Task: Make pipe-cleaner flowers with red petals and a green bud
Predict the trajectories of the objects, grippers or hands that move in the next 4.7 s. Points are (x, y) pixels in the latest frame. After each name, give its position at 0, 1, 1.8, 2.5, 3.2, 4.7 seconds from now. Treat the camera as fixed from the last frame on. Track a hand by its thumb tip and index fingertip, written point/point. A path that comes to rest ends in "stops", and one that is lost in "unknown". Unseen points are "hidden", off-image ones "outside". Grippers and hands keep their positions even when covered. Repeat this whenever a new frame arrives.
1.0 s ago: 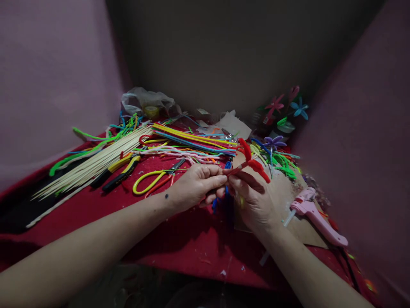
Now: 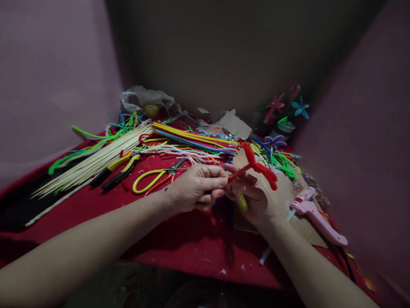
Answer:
right hand: (232, 183)/(226, 169) (232, 182)/(232, 175) (233, 178)/(235, 176) (228, 183)/(229, 177) (233, 182)/(235, 176) (230, 182)/(230, 178)

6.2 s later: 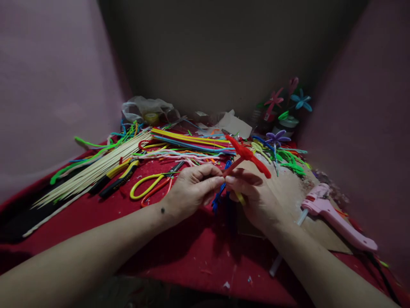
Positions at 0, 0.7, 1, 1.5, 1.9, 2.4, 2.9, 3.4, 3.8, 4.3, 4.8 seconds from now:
red pipe-cleaner flower: (245, 155) (264, 150) (293, 144) (289, 143) (257, 151) (251, 159) (247, 157) (248, 158) (245, 157) (240, 158) (242, 159)
blue pipe-cleaner leaf: (219, 193) (219, 193) (219, 193) (226, 170) (222, 146) (232, 151) (235, 156) (240, 151) (235, 151) stops
small yellow lighter: (240, 197) (249, 191) (259, 181) (260, 180) (252, 191) (248, 196) (245, 196) (243, 197) (240, 196) (238, 199) (236, 203)
left hand: (225, 179)/(224, 185) (223, 169)/(221, 181) (223, 186)/(214, 192) (216, 183)/(211, 192) (217, 164)/(214, 168) (222, 176)/(223, 179) (228, 177)/(224, 179) (225, 184)/(230, 185) (221, 184)/(222, 193) (217, 187)/(223, 191) (213, 188)/(219, 191)
right hand: (227, 181)/(229, 174) (239, 177)/(238, 170) (259, 165)/(257, 160) (255, 168)/(253, 160) (239, 177)/(233, 171) (237, 177)/(234, 167) (234, 177)/(226, 172) (234, 177)/(228, 172) (230, 179)/(226, 176) (228, 180)/(223, 174) (222, 185)/(221, 170)

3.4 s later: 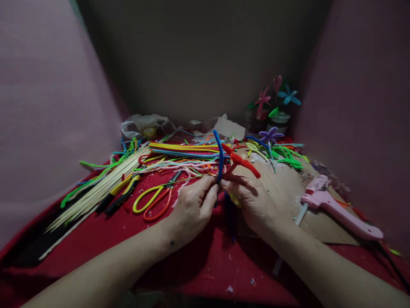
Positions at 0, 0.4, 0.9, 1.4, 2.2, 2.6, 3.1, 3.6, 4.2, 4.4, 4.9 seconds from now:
red pipe-cleaner flower: (236, 161) (234, 160) (230, 161) (231, 162) (236, 164) (239, 162) (235, 158) (247, 169) (243, 164) (244, 160) (239, 159)
blue pipe-cleaner leaf: (221, 157) (218, 157) (218, 159) (218, 158) (223, 156) (224, 159) (219, 157) (226, 162) (225, 162) (228, 161) (227, 159)
small yellow lighter: (234, 199) (232, 199) (231, 202) (228, 206) (229, 202) (230, 201) (232, 203) (234, 206) (231, 203) (230, 201) (228, 200)
left hand: (218, 188)/(224, 189) (215, 188)/(217, 198) (213, 192)/(219, 195) (208, 193)/(215, 196) (218, 191)/(215, 200) (214, 190)/(218, 188) (214, 185)/(214, 196) (219, 191)/(215, 203) (221, 194)/(216, 198) (216, 188)/(218, 181) (215, 185)/(215, 193)
right hand: (223, 181)/(218, 177) (221, 183)/(218, 180) (219, 184)/(215, 179) (213, 191)/(211, 176) (218, 188)/(211, 182) (220, 181)/(217, 178) (216, 187)/(210, 176) (217, 196)/(212, 176) (218, 188)/(212, 179) (220, 183)/(215, 175) (215, 184)/(211, 172)

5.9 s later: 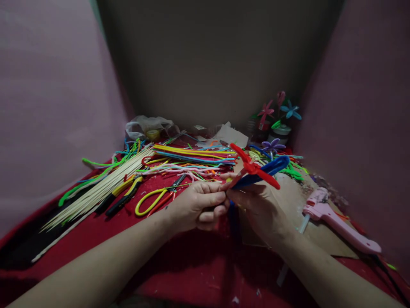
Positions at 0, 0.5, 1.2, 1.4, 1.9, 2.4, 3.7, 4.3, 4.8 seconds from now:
red pipe-cleaner flower: (250, 168) (247, 165) (249, 165) (252, 172) (250, 167) (244, 162) (250, 166) (251, 170) (243, 162)
blue pipe-cleaner leaf: (264, 170) (256, 172) (258, 169) (256, 178) (240, 161) (236, 161) (245, 163) (253, 168) (252, 167)
left hand: (228, 197)/(229, 203) (224, 190)/(223, 199) (227, 192)/(230, 195) (224, 194)/(229, 191) (226, 188)/(223, 196) (225, 191)/(224, 200) (228, 194)/(233, 196) (221, 197)/(226, 201) (226, 191)/(225, 201)
right hand: (229, 191)/(223, 181) (225, 189)/(219, 180) (230, 186)/(224, 178) (228, 186)/(224, 178) (225, 190)/(220, 181) (229, 192)/(219, 187) (228, 194)/(220, 185) (227, 188)/(223, 178) (226, 185)/(222, 192)

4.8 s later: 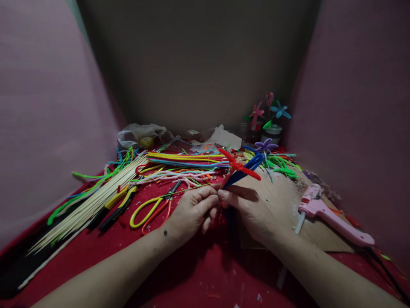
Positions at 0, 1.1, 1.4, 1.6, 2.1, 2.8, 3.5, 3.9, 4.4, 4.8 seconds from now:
blue pipe-cleaner leaf: (244, 170) (245, 174) (244, 175) (243, 176) (240, 170) (236, 162) (236, 176) (237, 184) (232, 184) (236, 182)
left hand: (220, 196)/(220, 206) (223, 199)/(222, 211) (221, 201)/(222, 212) (219, 200)/(219, 213) (218, 190)/(216, 190) (233, 182)/(238, 175) (241, 180)/(243, 186) (239, 183)/(254, 182) (240, 176)/(252, 176) (246, 181)/(259, 169)
right hand: (219, 191)/(215, 197) (223, 197)/(220, 196) (223, 193)/(215, 188) (222, 194)/(214, 188) unknown

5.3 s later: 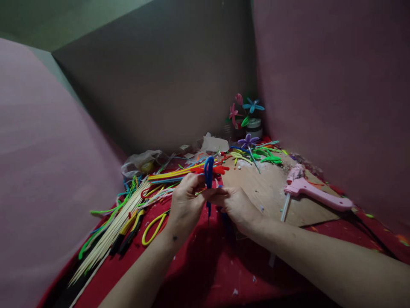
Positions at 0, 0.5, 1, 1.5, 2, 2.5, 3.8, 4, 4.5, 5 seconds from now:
red pipe-cleaner flower: (216, 171) (212, 171) (212, 171) (214, 170) hidden hidden (215, 162) (213, 163) (218, 165) (215, 167)
blue pipe-cleaner leaf: (209, 175) (216, 199) (220, 197) (221, 193) (216, 191) hidden (204, 168) (200, 168) (202, 167) (203, 170)
left hand: (214, 188)/(212, 185) (214, 190)/(218, 192) (215, 191)/(222, 191) (222, 190)/(228, 190) (221, 179)/(228, 182) (193, 172)/(196, 169) (208, 191)/(206, 201) (206, 194)/(205, 202) (209, 199)/(209, 208) (210, 196)/(209, 208)
right hand: (203, 195)/(201, 196) (205, 198)/(208, 204) (206, 199)/(206, 202) stops

